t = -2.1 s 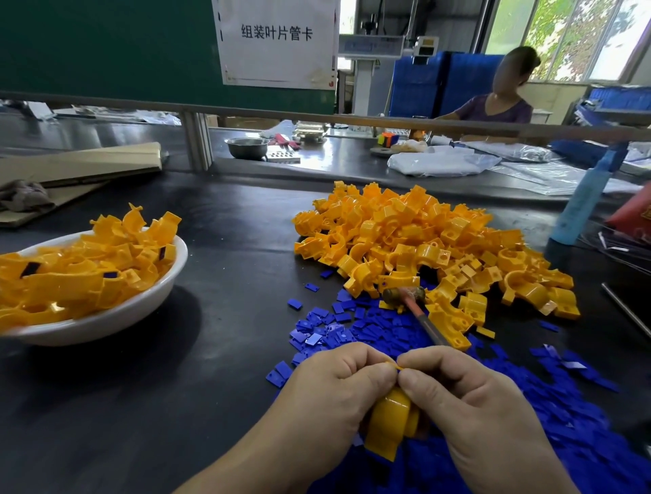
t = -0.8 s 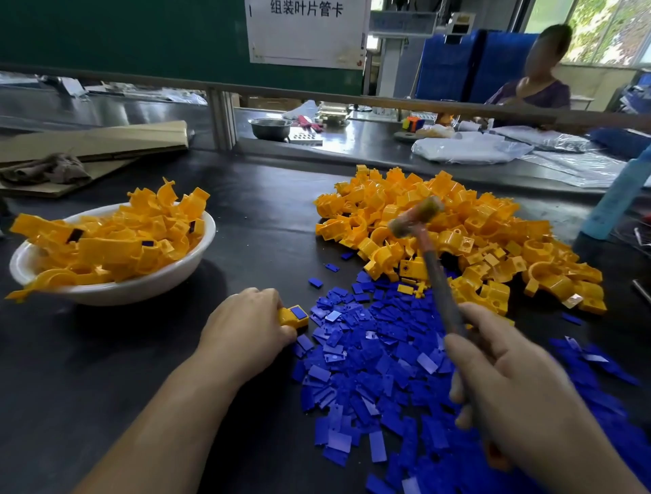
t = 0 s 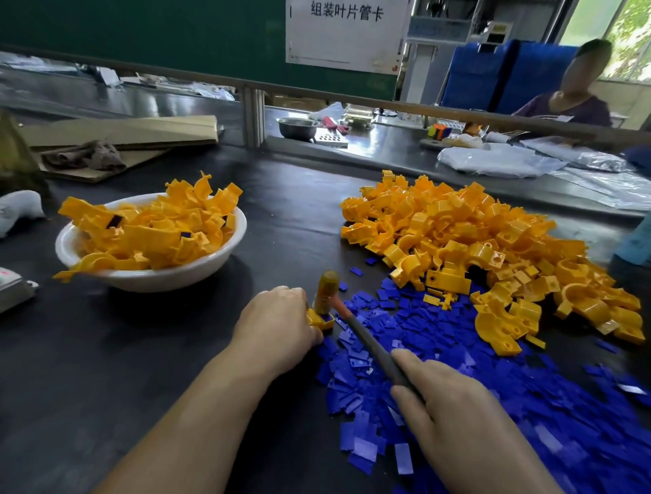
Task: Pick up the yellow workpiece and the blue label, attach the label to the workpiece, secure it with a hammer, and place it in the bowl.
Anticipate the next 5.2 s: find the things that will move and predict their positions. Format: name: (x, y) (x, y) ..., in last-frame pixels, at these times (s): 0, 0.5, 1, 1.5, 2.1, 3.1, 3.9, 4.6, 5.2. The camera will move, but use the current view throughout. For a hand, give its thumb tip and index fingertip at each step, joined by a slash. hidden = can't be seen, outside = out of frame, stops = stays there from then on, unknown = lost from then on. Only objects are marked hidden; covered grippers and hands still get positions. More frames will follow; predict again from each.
small hammer: (372, 346) (382, 352) hidden hidden (484, 334) (475, 315) stops
yellow plastic clamp: (318, 321) (319, 319) hidden hidden (188, 208) stops
yellow plastic clamp: (525, 315) (525, 315) (525, 315) (525, 315) (525, 315) (525, 315) (487, 338) (446, 365) (449, 373)
blue label: (322, 314) (323, 314) hidden hidden (172, 215) stops
right hand: (391, 365)/(386, 318) (402, 380)/(396, 333) unknown

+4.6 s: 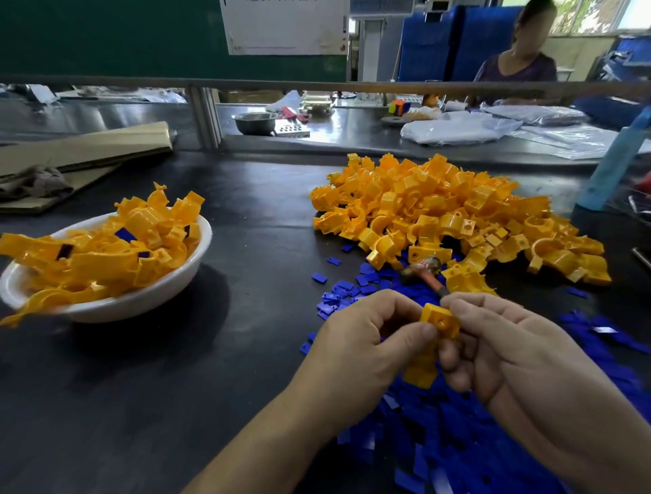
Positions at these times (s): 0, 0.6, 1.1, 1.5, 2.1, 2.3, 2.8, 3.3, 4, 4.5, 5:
yellow plastic clamp: (429, 341) (433, 349) (401, 325) (401, 330) (394, 333) (393, 333) (407, 334) (424, 350) (428, 362) (432, 367) (371, 320)
blue label: hidden hidden hidden hidden hidden hidden hidden (440, 323) (442, 330) (443, 333) (384, 305)
left hand: (431, 323)/(435, 319) (423, 320)/(442, 339) (378, 304)/(381, 295) (405, 353)/(412, 312) (406, 317)/(396, 303) (405, 315)/(397, 308) (412, 325)/(406, 303) (440, 337)/(437, 319) (434, 334)/(446, 325) (437, 334)/(446, 329) (372, 291)/(387, 298)
right hand: (455, 306)/(428, 306) (431, 355)/(444, 349) (439, 391)/(423, 302) (424, 369)/(421, 367) (410, 363)/(418, 367) (419, 363)/(419, 343) (455, 330)/(450, 314) (445, 329)/(440, 324) (455, 343)/(436, 320) (455, 340)/(438, 328) (451, 334)/(448, 288)

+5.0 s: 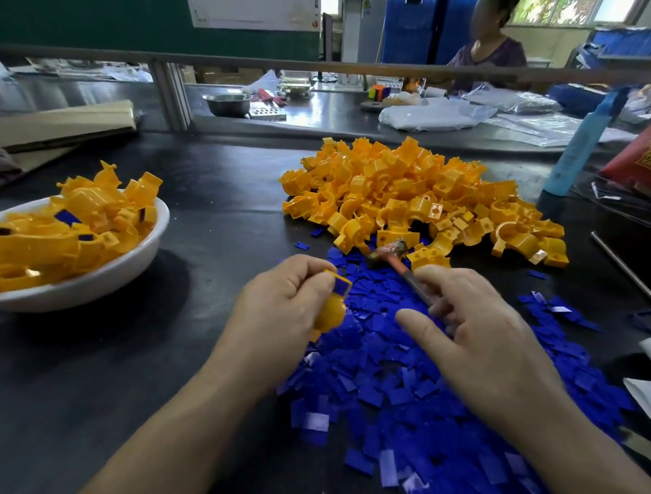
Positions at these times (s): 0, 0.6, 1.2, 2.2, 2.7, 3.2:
small hammer: (411, 279) (425, 294) (348, 277) (308, 301) hidden hidden
yellow plastic clamp: (332, 304) (251, 295) (264, 294) (264, 295) hidden hidden
blue label: (340, 287) (259, 288) (271, 289) (271, 289) hidden hidden
left hand: (328, 274)/(342, 280) (257, 306)/(227, 287) (259, 301)/(246, 285) (260, 300)/(246, 284) unknown
right hand: (402, 315)/(403, 269) (446, 309)/(440, 290) (385, 307)/(371, 269) (345, 323)/(326, 324) unknown

